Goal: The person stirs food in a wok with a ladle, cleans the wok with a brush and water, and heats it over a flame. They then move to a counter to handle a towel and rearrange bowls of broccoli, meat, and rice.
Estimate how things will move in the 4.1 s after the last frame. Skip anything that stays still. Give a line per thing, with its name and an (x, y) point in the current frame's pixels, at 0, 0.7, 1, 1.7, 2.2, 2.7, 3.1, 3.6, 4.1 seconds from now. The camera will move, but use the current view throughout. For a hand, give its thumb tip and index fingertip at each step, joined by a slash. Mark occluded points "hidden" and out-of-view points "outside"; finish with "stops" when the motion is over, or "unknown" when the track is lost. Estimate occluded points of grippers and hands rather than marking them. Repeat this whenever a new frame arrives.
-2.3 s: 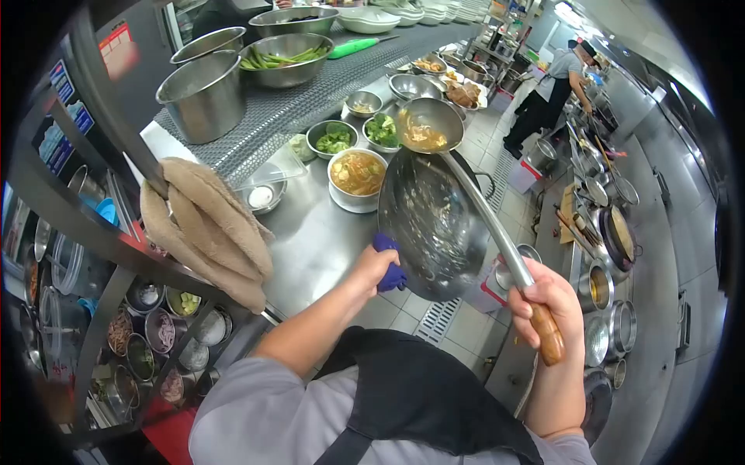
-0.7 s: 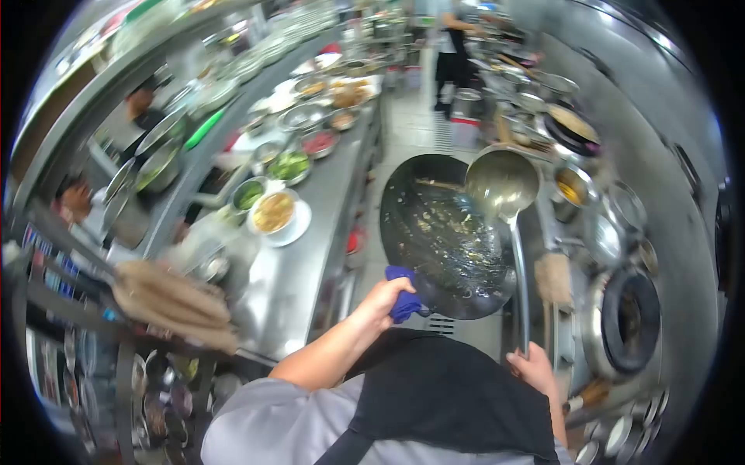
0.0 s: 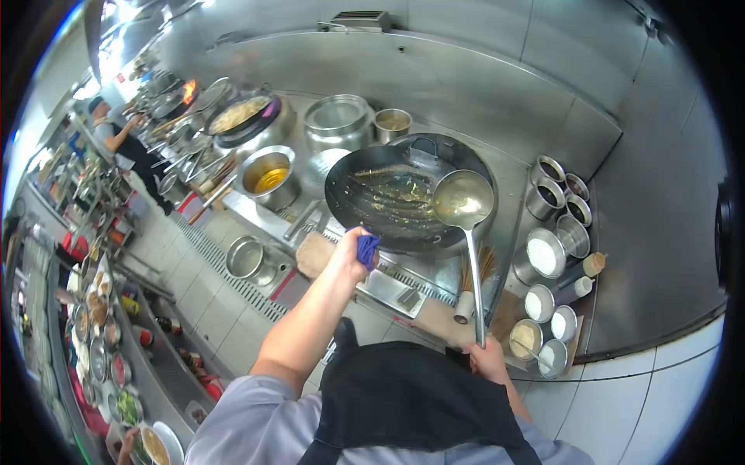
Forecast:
black wok: (405, 194) (429, 174) stops
blue cloth: (368, 250) (338, 243) (330, 240) (316, 245) stops
steel ladle with light wooden handle: (473, 256) (400, 104) (386, 128) (347, 125) (377, 114) (448, 183) (425, 113) (349, 121) (348, 115)
left hand: (367, 230)/(366, 237) (348, 241)/(347, 236) (332, 251)/(329, 245) (303, 269)/(298, 270) (378, 322)/(381, 321) (397, 337)/(403, 329) (316, 340)/(315, 340) (291, 379)/(292, 381) (242, 322)/(242, 324)
right hand: (469, 343)/(474, 351) (411, 113)/(410, 111) (374, 126)/(376, 127) (343, 128)/(344, 130) (378, 107)/(364, 114) (462, 203)/(456, 202) (425, 153)/(426, 141) (340, 133)/(341, 134) (344, 110)/(335, 117)

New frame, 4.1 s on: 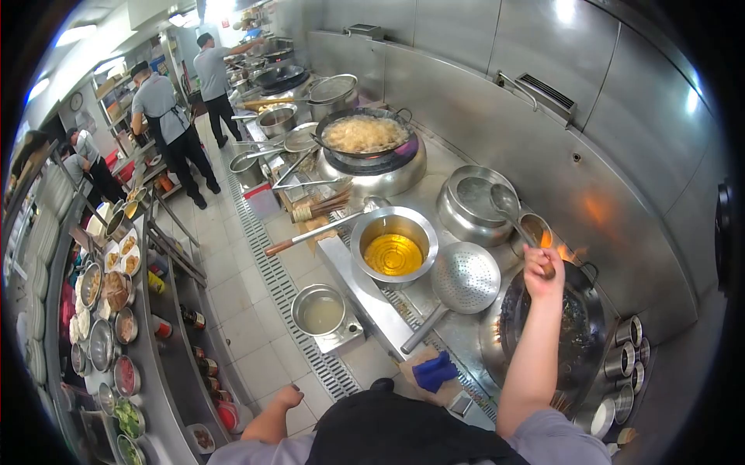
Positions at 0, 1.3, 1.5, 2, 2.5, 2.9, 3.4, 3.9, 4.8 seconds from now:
steel ladle with light wooden handle: (523, 230) (564, 362) stops
steel ladle with dark wooden handle: (327, 227) (327, 227) (327, 227) (327, 227) (337, 220) (360, 149) (367, 140) (358, 137) (342, 144)
left hand: (302, 393)/(297, 390) (254, 414)/(255, 410) (229, 402)/(229, 398) (199, 366)/(202, 363) (188, 321)/(187, 323) (192, 293)/(191, 292) (189, 299)/(188, 299) (183, 293)/(182, 296) (199, 288)/(198, 288)
right hand: (544, 247)/(527, 244) (485, 363)/(498, 346) (310, 332)/(312, 312) (254, 326)/(260, 316) (301, 231)/(306, 235) (320, 178)/(326, 182) (352, 157)/(349, 162) (345, 144)/(342, 147) (322, 173)/(331, 175)

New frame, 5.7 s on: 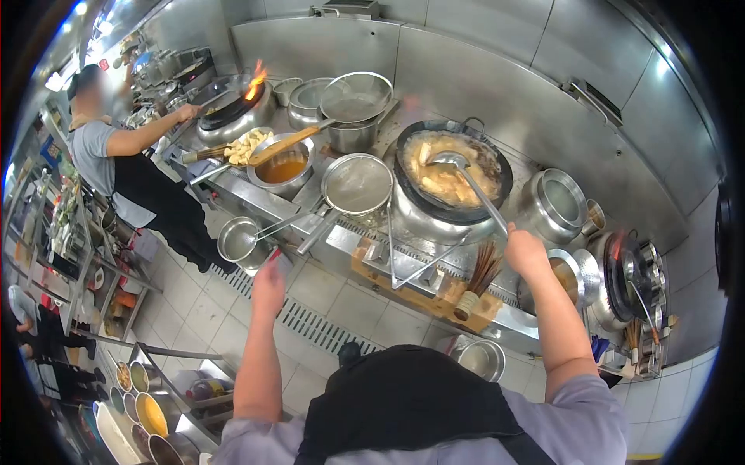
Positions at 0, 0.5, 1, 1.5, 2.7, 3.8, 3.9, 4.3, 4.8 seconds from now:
steel ladle with dark wooden handle: (480, 194) (486, 193) (523, 185) (505, 184) (522, 190) (512, 208) (520, 210) (545, 213) (519, 220)
mesh strainer with metal handle: (355, 185) (356, 186) (334, 165) (424, 125) (433, 137) (464, 146) (468, 143) (475, 130) (432, 134)
left hand: (280, 273)/(274, 263) (284, 235)/(279, 233) (271, 249)/(275, 256) (391, 159)/(386, 156) (397, 182)/(391, 187) (405, 188)/(406, 181) (405, 186)/(405, 178) (413, 159)/(412, 158) (384, 168)/(381, 171)
right hand: (516, 241)/(515, 229) (499, 244)/(501, 243) (528, 237)/(529, 237) (493, 223)/(492, 229) (546, 266)/(547, 252) (528, 273)/(528, 251) (540, 272)/(541, 251) (583, 287)/(582, 259) (551, 278)/(547, 257)

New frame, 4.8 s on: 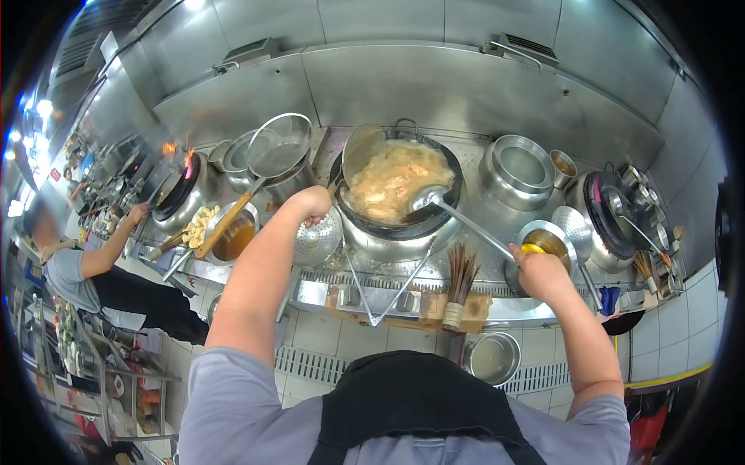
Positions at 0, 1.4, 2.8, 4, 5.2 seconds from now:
steel ladle with dark wooden handle: (469, 226) (444, 191) (467, 201) (405, 216) (431, 192)
mesh strainer with metal handle: (362, 156) (353, 154) (377, 153) (354, 163) (356, 157)
left hand: (319, 216)/(317, 221) (335, 220)/(335, 224) (327, 220)/(325, 227) (322, 215)/(320, 218) (344, 223)/(344, 229)
right hand: (527, 271)/(516, 248) (444, 221)/(445, 222) (501, 257)/(495, 247) (426, 272)/(426, 257) (427, 220)/(430, 220)

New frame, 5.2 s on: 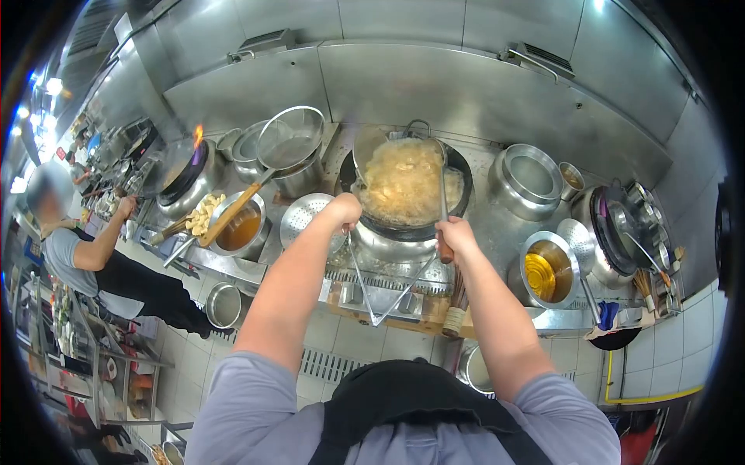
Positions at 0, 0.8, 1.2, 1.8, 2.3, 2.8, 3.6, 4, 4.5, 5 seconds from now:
steel ladle with dark wooden handle: (442, 195) (434, 178) (460, 196) (439, 220) (423, 203) (447, 197) (433, 203) (451, 165) (431, 200) (441, 195)
mesh strainer with metal handle: (369, 155) (372, 147) (372, 144) (365, 153) (358, 140) (384, 146) (358, 125) (341, 141) (373, 151) (371, 138)
left hand: (352, 220)/(353, 226) (338, 201)/(335, 203) (320, 202)/(319, 206) (318, 203)/(317, 212) (315, 202)/(312, 208) (338, 203)/(330, 206) (308, 200)/(305, 209) (300, 211)/(299, 212) (350, 220)/(355, 221) (333, 205)/(332, 208)
right hand: (437, 223)/(439, 223) (448, 213)/(450, 211) (502, 258)/(497, 231) (480, 273)/(475, 247) (437, 251)/(440, 235) (463, 236)/(460, 229) (452, 251)/(447, 246) (470, 206)/(469, 202) (434, 219)/(434, 219) (458, 226)/(459, 225)

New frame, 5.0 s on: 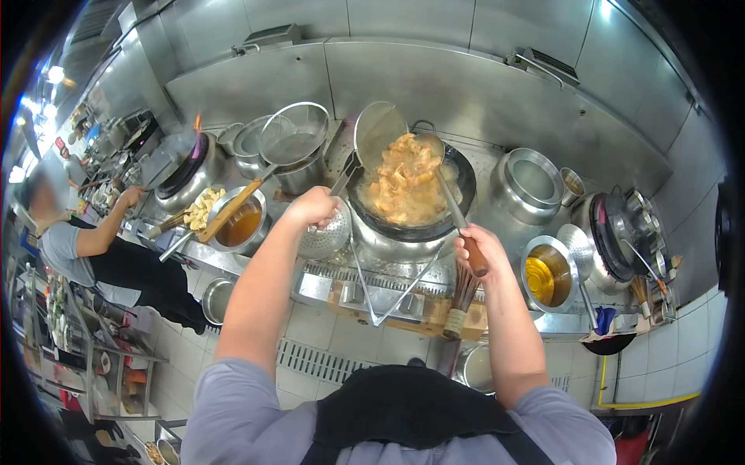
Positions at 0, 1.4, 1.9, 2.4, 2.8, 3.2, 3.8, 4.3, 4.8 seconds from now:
steel ladle with dark wooden handle: (448, 198) (440, 244) (432, 205) (443, 203) (452, 222) (454, 207) (434, 205) (487, 223) (503, 226)
mesh strainer with metal handle: (380, 137) (364, 136) (340, 132) (300, 190) (298, 226) (305, 234) (313, 226) stops
left hand: (339, 203)/(338, 206) (301, 198)/(296, 201) (293, 213)/(290, 220) (277, 287)/(282, 294) (280, 312)/(284, 318) (288, 313)/(293, 318) (264, 339)/(285, 347) (312, 366)/(318, 376) (340, 366)/(342, 374)
right hand: (465, 229)/(466, 228) (469, 303)/(471, 276) (451, 264)/(454, 245) (460, 248)/(458, 245) (475, 275)/(470, 269) (478, 271)/(476, 253) (462, 253)/(459, 241) (541, 275)/(535, 247) (545, 287)/(541, 260)

